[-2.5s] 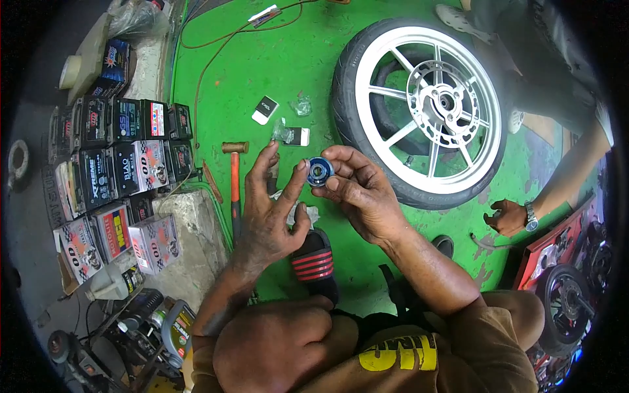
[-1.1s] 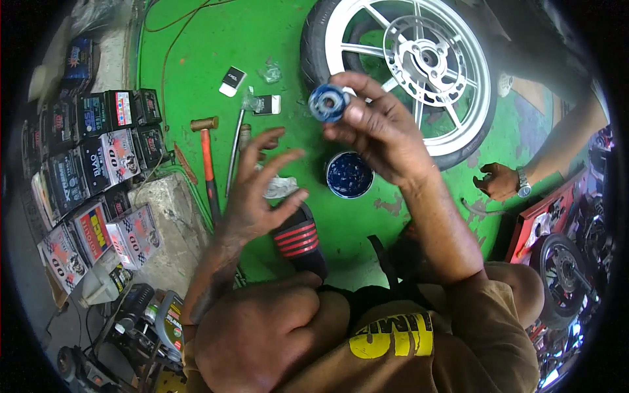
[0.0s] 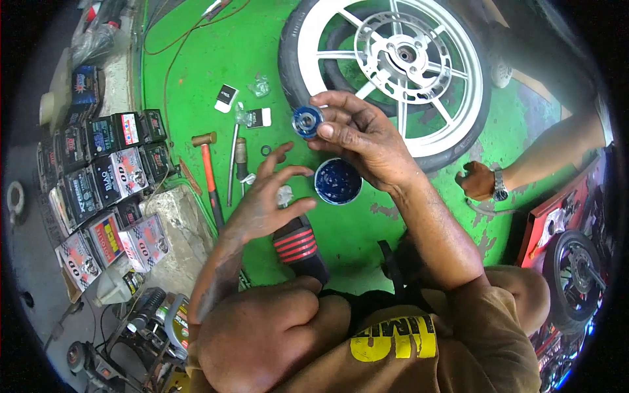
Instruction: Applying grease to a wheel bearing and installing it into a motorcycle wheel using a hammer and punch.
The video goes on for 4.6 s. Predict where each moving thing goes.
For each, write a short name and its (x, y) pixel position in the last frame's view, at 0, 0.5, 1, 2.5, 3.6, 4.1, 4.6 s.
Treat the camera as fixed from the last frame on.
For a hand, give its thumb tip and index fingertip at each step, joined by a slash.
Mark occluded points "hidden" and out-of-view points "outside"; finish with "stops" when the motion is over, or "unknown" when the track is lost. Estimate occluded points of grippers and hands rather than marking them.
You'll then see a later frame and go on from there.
round steel wheel bearing: (307, 121) (281, 141) (278, 138) (293, 120) (319, 109) (288, 139) (275, 141)
left hand: (316, 212)/(308, 173) (268, 192)/(256, 141) (277, 186)/(263, 129) (276, 196)/(288, 155) (349, 218)/(326, 185) (246, 200)/(245, 164) (247, 184)/(253, 142)
right hand: (324, 130)/(313, 104) (294, 154)/(287, 121) (287, 160)/(285, 120) (310, 127)/(302, 106) (336, 119)/(327, 93) (303, 150)/(295, 120) (288, 162)/(283, 125)

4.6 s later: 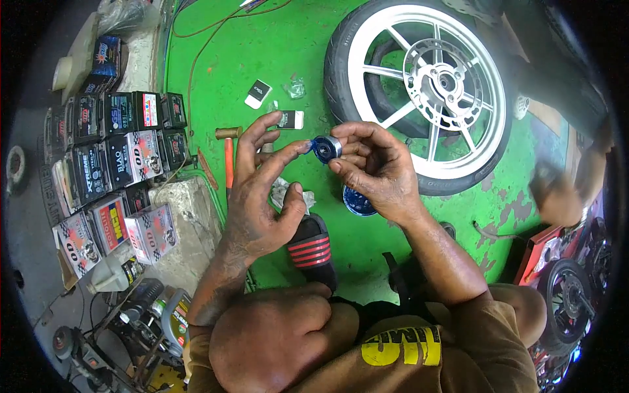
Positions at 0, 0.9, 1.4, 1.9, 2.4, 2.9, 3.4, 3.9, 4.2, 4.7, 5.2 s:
round steel wheel bearing: (325, 148) (331, 142) (330, 143) (317, 153) (308, 157) (310, 170) (308, 160) (311, 152) (311, 154) (305, 163) (309, 165)
left hand: (291, 188)/(307, 146) (297, 198)/(294, 132) (308, 201)/(320, 151) (288, 201)/(298, 160) (261, 191)/(264, 161) (281, 206)/(300, 160) (287, 216)/(295, 165) (285, 215)/(302, 169) (290, 209)/(304, 162) (279, 197)/(296, 149) (278, 196)/(307, 150)
right hand: (336, 171)/(335, 133) (344, 150)/(339, 127) (343, 152)/(338, 130) (328, 165)/(328, 137) (321, 169)/(319, 140) (328, 173)/(315, 146) (324, 172)/(316, 141) (324, 165)/(322, 136) (321, 169)/(320, 141) (319, 176)/(315, 147) (318, 178)/(314, 149)

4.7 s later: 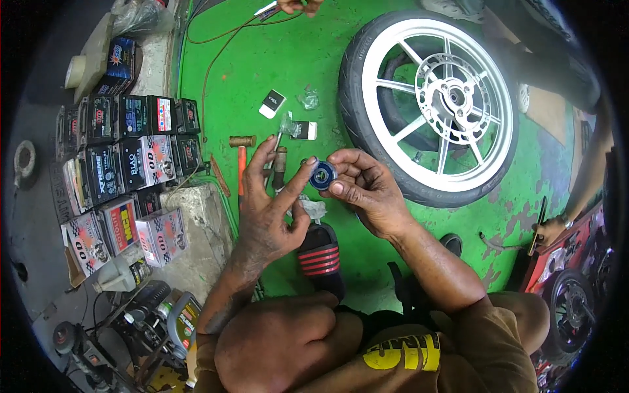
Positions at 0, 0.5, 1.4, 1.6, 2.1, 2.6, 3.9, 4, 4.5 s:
round steel wheel bearing: (321, 175) (325, 177) (331, 164) (335, 159) (333, 153) (341, 150) (320, 183) (320, 184) (314, 180)
black rubber seal ring: (304, 162) (304, 162) (304, 162) (304, 162) (304, 162) hidden (315, 184) (316, 185) (312, 179)
crumpled white rag: (313, 208) (313, 208) (308, 207) (307, 207) (302, 212) (296, 214) stops
left hand: (294, 207)/(313, 162) (293, 206)/(324, 163) (309, 209)/(303, 203) (307, 209)/(302, 205) (305, 213)/(300, 208) (308, 171)/(306, 160) (309, 191)/(304, 183) (311, 189)/(305, 181) (312, 185)/(306, 175)
right hand: (334, 188)/(331, 159) (333, 190)/(329, 161) (343, 172)/(338, 149) (349, 167)/(343, 146) (347, 160)/(342, 138) (353, 156)/(349, 136) (333, 192)/(325, 167) (332, 194)/(323, 170) (328, 188)/(322, 171)

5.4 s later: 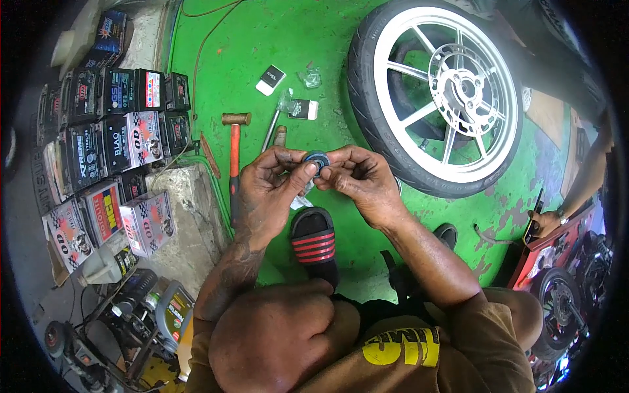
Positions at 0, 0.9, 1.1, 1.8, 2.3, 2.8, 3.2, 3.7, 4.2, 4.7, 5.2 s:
round steel wheel bearing: (314, 162) (306, 172) (287, 167) (279, 177) hidden hidden hidden hidden hidden hidden hidden
crumpled white rag: (301, 200) (301, 200) (301, 200) (292, 179) (295, 187) (392, 99) (527, 146) (557, 209) (582, 269) (562, 246) (572, 280)
left hand: (311, 167)/(308, 161) (303, 177)/(300, 172) (284, 173)/(280, 167) (271, 180)/(271, 171) (254, 178)/(254, 166) (329, 131)/(286, 137) (417, 139)/(422, 108) (519, 274)/(532, 250) (530, 296)/(541, 280) (508, 327)/(519, 320) outside/(535, 379)
right hand: (330, 177)/(324, 161) (316, 176)/(309, 165) (297, 171)/(290, 158) (315, 181)/(304, 174) (288, 187)/(285, 162) (369, 98)/(350, 93) (482, 119)/(468, 102) (537, 166)/(532, 141) (564, 227)/(576, 200) (566, 193)/(562, 177) (569, 228)/(573, 217)

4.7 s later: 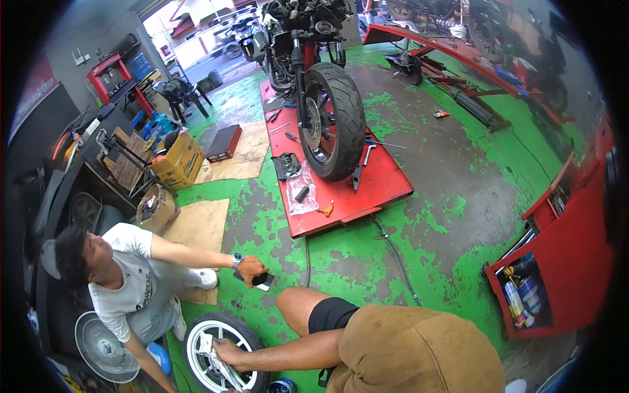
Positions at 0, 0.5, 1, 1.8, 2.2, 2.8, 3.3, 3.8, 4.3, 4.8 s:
round steel wheel bearing: hidden hidden hidden hidden (262, 376) outside outside (216, 375) (210, 378) outside
crumpled white rag: (216, 358) (216, 349) (237, 359) (260, 354) (249, 376) outside outside (300, 366) (219, 364) (224, 360)
left hand: outside outside outside/(261, 389) outside (258, 391)/(254, 385) outside outside (216, 379)/(217, 379) (210, 381)/(212, 383) outside
right hand: (207, 339)/(204, 350) (214, 334)/(207, 346) (239, 355)/(239, 365) (264, 350)/(265, 349) (268, 376)/(264, 375) outside outside (313, 361)/(307, 359) (224, 353)/(217, 347) (222, 356)/(220, 358)

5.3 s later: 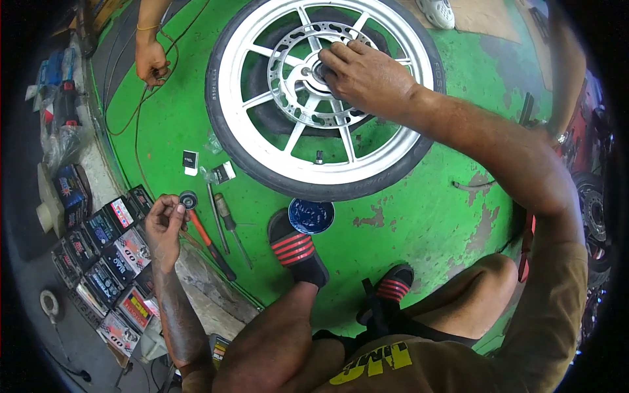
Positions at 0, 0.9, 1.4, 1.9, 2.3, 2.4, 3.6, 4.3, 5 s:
round steel wheel bearing: (188, 199) (323, 73) (331, 70) (325, 71) (332, 71) (326, 71) hidden hidden hidden
crumpled white rag: (383, 156) (406, 231) (406, 231) (406, 231) (406, 231) (406, 231) (255, 278) (277, 280) (277, 280)
orange-handled brass hammer: (206, 241) (206, 241) (206, 241) (206, 241) (206, 241) (206, 241) (206, 241) (206, 241) (173, 255)
long steel punch rod: (217, 218) (217, 218) (217, 218) (217, 218) (217, 218) (217, 218) (217, 218) (217, 218) (204, 230)
left hand: (180, 205)/(181, 204) (313, 70)/(302, 71) (324, 67)/(310, 68) (285, 80)/(284, 66) (223, 157)/(222, 146) (211, 172)/(209, 160) (266, 278)/(258, 267) (254, 271)/(248, 266) (201, 257)/(198, 254)
right hand: (346, 80)/(334, 67) (388, 195)/(392, 178) (336, 84)/(331, 61) (332, 79)/(333, 66) (342, 83)/(338, 61) (347, 100)/(345, 71) (251, 267)/(260, 275) (218, 200)/(211, 195) (215, 219)/(213, 216)

